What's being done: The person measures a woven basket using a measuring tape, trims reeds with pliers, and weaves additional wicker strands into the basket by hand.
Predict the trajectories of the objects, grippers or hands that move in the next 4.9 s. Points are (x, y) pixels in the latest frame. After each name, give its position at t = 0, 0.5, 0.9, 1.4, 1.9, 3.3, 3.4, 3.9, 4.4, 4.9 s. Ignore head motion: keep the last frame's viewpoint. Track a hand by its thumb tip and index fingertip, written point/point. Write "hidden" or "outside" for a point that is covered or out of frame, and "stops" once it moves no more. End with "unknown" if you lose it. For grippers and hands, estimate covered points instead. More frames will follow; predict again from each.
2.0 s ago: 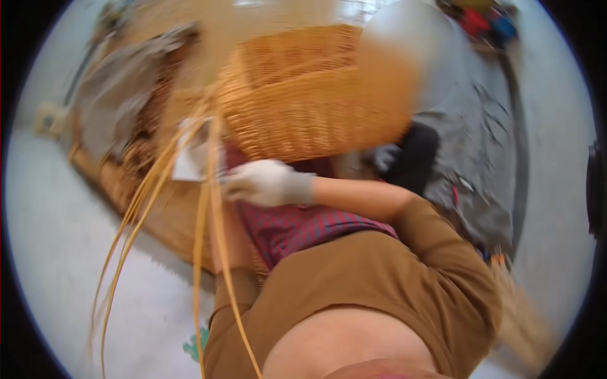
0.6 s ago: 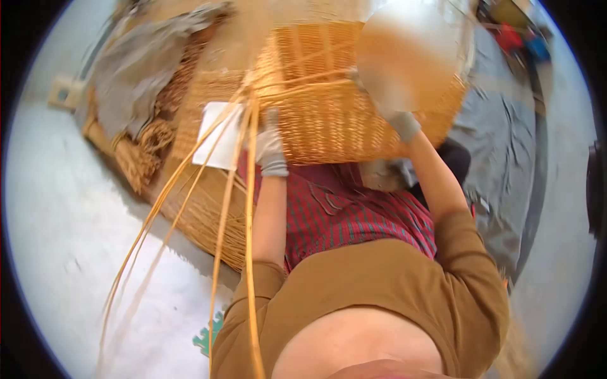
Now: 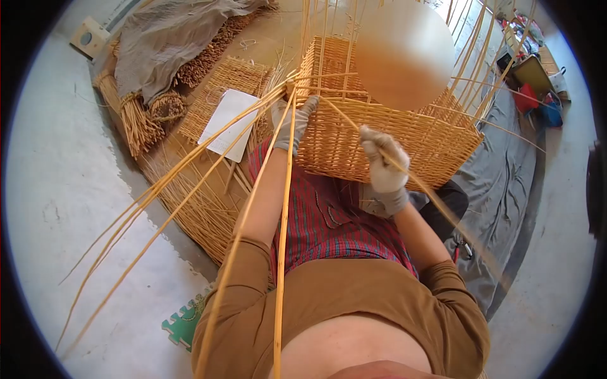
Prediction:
woven wicker basket: (377, 116) (380, 110) (388, 108) (380, 114) (387, 114) (415, 127) (417, 124) (404, 118) (385, 120) (381, 111)
left hand: (316, 100)/(285, 87) (312, 95)/(294, 84) (316, 94)/(297, 84) (311, 95)/(298, 92) (352, 99)/(352, 101) (451, 148)/(461, 133) (456, 149)/(468, 133) (368, 143)/(364, 130) (279, 113)/(273, 99) (293, 129)/(283, 115)
right hand: (381, 124)/(379, 115) (307, 24)/(306, 12) (323, 40)/(323, 22) (359, 74)/(375, 51) (407, 100)/(409, 94) (497, 141)/(498, 137) (490, 127)/(490, 123) (469, 165)/(472, 163) (273, 189)/(241, 190) (402, 95)/(402, 92)

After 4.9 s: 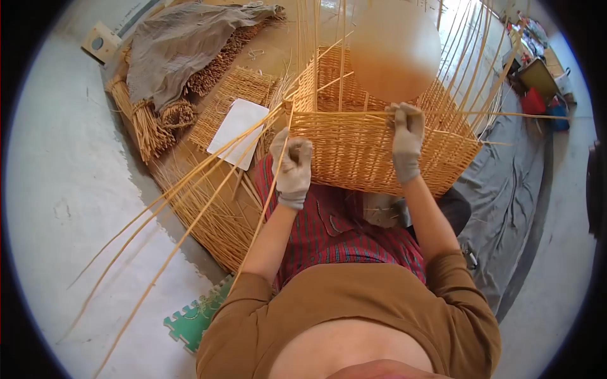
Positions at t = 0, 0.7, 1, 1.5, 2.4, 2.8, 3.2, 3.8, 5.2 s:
woven wicker basket: (377, 121) (374, 119) (379, 123) (391, 125) (449, 152) (442, 146) (447, 144) (452, 132) (448, 129)
left hand: (292, 140)/(283, 127) (322, 128)/(333, 103) (357, 131)/(376, 108) (401, 138)/(422, 119) (473, 153)/(488, 139) (470, 148)/(477, 135) (471, 151)/(471, 141) (469, 152)/(471, 141) (471, 143)/(478, 140)
right hand: (399, 105)/(399, 102) (403, 98)/(412, 81) (401, 62)/(406, 41) (468, 101)/(481, 88) (491, 158)/(482, 153) (485, 154)/(486, 150) (489, 148)/(485, 140) (468, 104)/(467, 92) (471, 130)/(466, 127)

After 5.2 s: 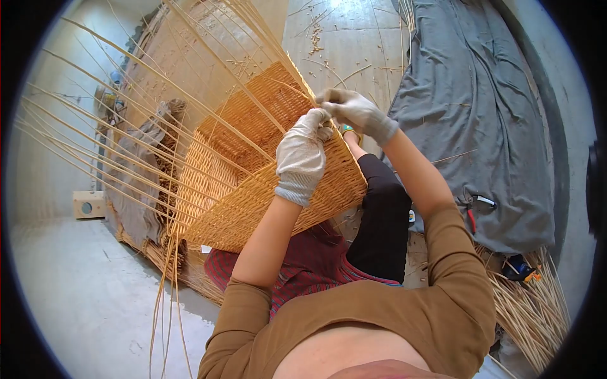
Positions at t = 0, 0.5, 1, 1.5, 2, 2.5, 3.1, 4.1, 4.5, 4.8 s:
woven wicker basket: (266, 161) (257, 165) (250, 175) (254, 183) (265, 168) (272, 159) (268, 160) (249, 187) (210, 229) (210, 224)
left hand: (321, 132)/(328, 118) (317, 137)/(319, 125) (303, 147)/(316, 140) (308, 136)/(310, 131) (320, 135)/(314, 136) (318, 129)/(323, 112) (319, 127)/(322, 117) (221, 244)/(218, 239) (180, 251)/(179, 249) (199, 248)/(186, 245)
right hand: (327, 103)/(322, 104) (358, 117)/(359, 116) (354, 158)/(359, 160) (376, 126)/(381, 118) (374, 113)/(372, 104) (331, 97)/(319, 95) (296, 104)/(267, 78) (339, 189)/(341, 171) (223, 286)/(217, 285) (204, 293)/(197, 290)

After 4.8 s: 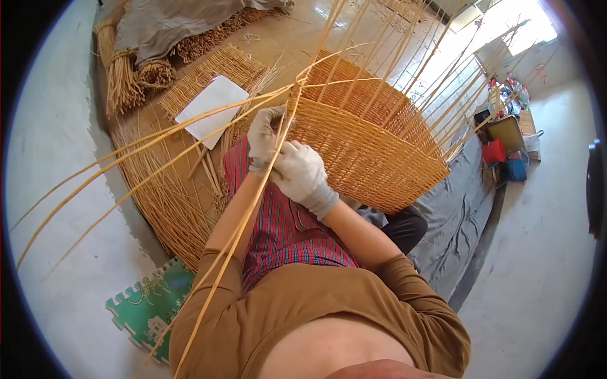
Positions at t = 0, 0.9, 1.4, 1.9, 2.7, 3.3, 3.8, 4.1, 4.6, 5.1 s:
woven wicker basket: (362, 131) (368, 128) (370, 132) (382, 134) (391, 144) (406, 147) (351, 130) (368, 128) (377, 135) (371, 132)
left hand: (292, 124)/(281, 105) (304, 89)/(291, 77) (333, 132)/(351, 112) (383, 139)/(404, 129) (428, 171)/(438, 166) (435, 154)/(436, 149) (421, 173)/(428, 161) (295, 100)/(283, 93) (289, 115)/(293, 93) (297, 118)/(296, 92)
right hand: (279, 169)/(270, 156) (386, 138)/(387, 132) (392, 92)/(398, 70) (429, 155)/(439, 146) (462, 172)/(461, 167) (444, 168)/(459, 160) (432, 161)/(435, 157) (431, 153)/(432, 133) (329, 58)/(350, 66) (372, 76)/(356, 65)

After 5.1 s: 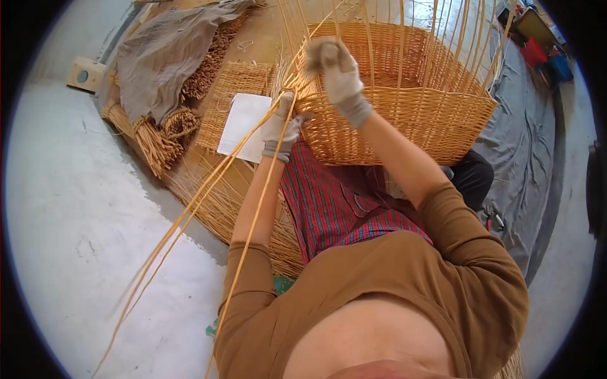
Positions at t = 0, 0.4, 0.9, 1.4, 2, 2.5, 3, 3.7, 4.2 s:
woven wicker basket: (391, 95) (388, 92) (385, 96) (384, 90) (414, 95) (438, 99) (461, 102) (440, 90) (407, 88)
left hand: (311, 115)/(295, 92) (332, 120)/(330, 88) (332, 93)/(324, 82) (366, 105)/(382, 81) (463, 119)/(481, 104) (488, 112)/(491, 103) (490, 110)/(495, 104) (485, 105)/(488, 99) (487, 101)/(484, 98)
right hand: (349, 44)/(327, 42) (387, 86)/(384, 84) (410, 108)/(402, 104) (445, 72)/(454, 52) (493, 97)/(500, 87) (502, 111)/(500, 109) (497, 111)/(497, 111) (486, 88)/(484, 67) (468, 74)/(464, 68)

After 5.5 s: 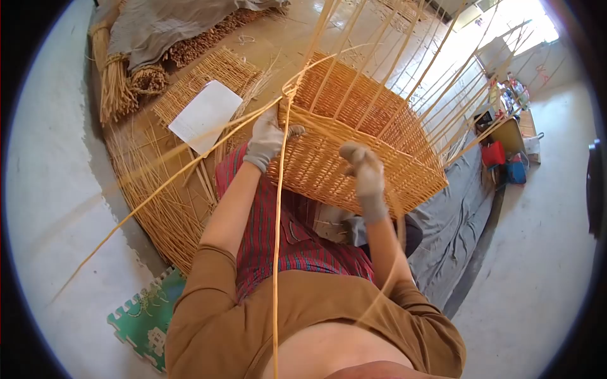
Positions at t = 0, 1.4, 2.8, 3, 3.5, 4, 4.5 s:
woven wicker basket: (356, 137) (366, 140) (367, 147) (367, 144) (360, 139) (365, 141) (364, 144)
left hand: (298, 118)/(284, 95) (349, 118)/(340, 124) (338, 178)/(347, 169) (315, 162)/(321, 146) (315, 139)/(330, 110) (365, 141)/(389, 130) (393, 168)/(410, 156)
right hand: (356, 149)/(347, 148) (405, 120)/(415, 107) (283, 167)/(258, 153) (351, 105)/(356, 97) (391, 117)/(416, 103) (417, 168)/(424, 162) (427, 195)/(439, 189)

